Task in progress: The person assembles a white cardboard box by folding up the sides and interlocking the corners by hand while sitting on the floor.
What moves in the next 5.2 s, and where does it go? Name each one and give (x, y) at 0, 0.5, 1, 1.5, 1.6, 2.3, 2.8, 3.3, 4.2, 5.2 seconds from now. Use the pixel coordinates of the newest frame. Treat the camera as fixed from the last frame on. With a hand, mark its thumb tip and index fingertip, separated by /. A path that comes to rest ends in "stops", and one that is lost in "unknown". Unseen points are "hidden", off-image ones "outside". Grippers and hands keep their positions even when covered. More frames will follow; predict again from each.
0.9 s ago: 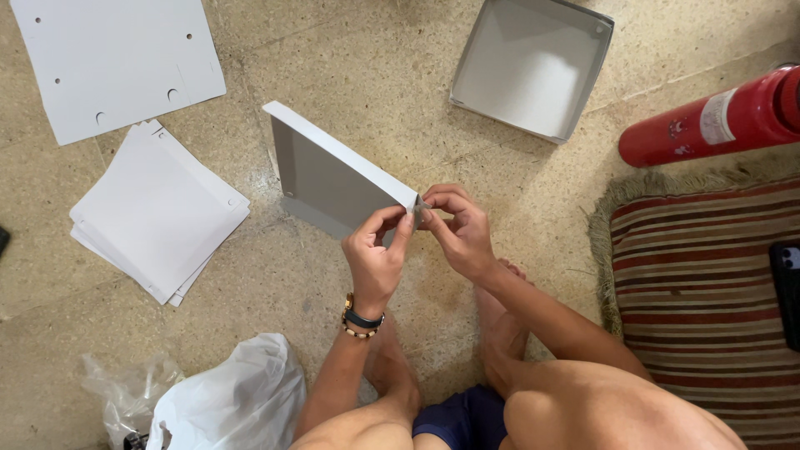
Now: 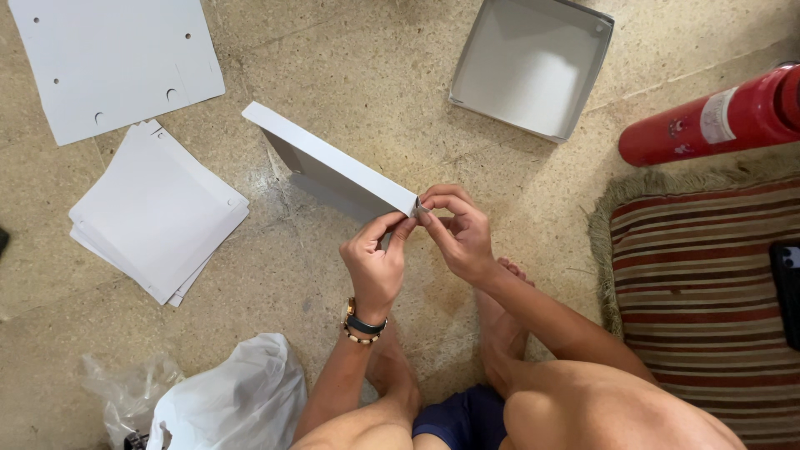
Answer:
white cardboard box lid: (332, 170) (326, 172) (327, 174) (330, 169) (329, 170) (331, 173) (342, 162) (343, 170) (343, 183) (346, 183)

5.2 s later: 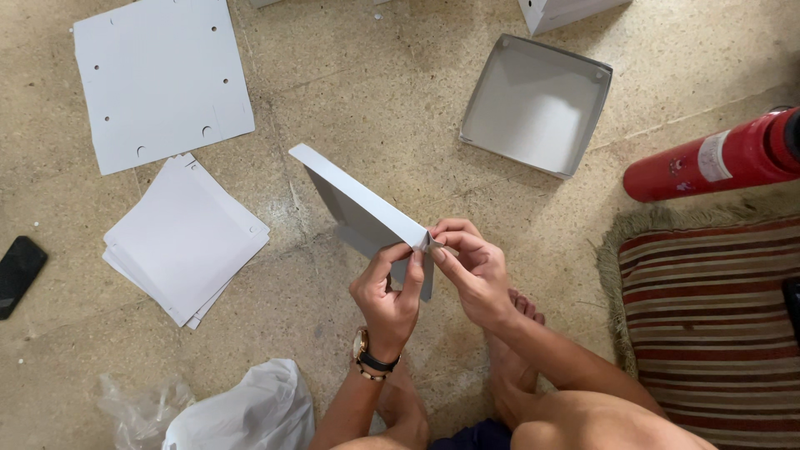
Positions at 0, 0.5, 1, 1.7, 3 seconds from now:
white cardboard box lid: (362, 212) (357, 224) (351, 221) (356, 218) (341, 235)
left hand: (415, 251)/(418, 251) (422, 256)/(419, 251) (416, 258)/(422, 260) (418, 262)/(426, 267) (421, 264)/(419, 253)

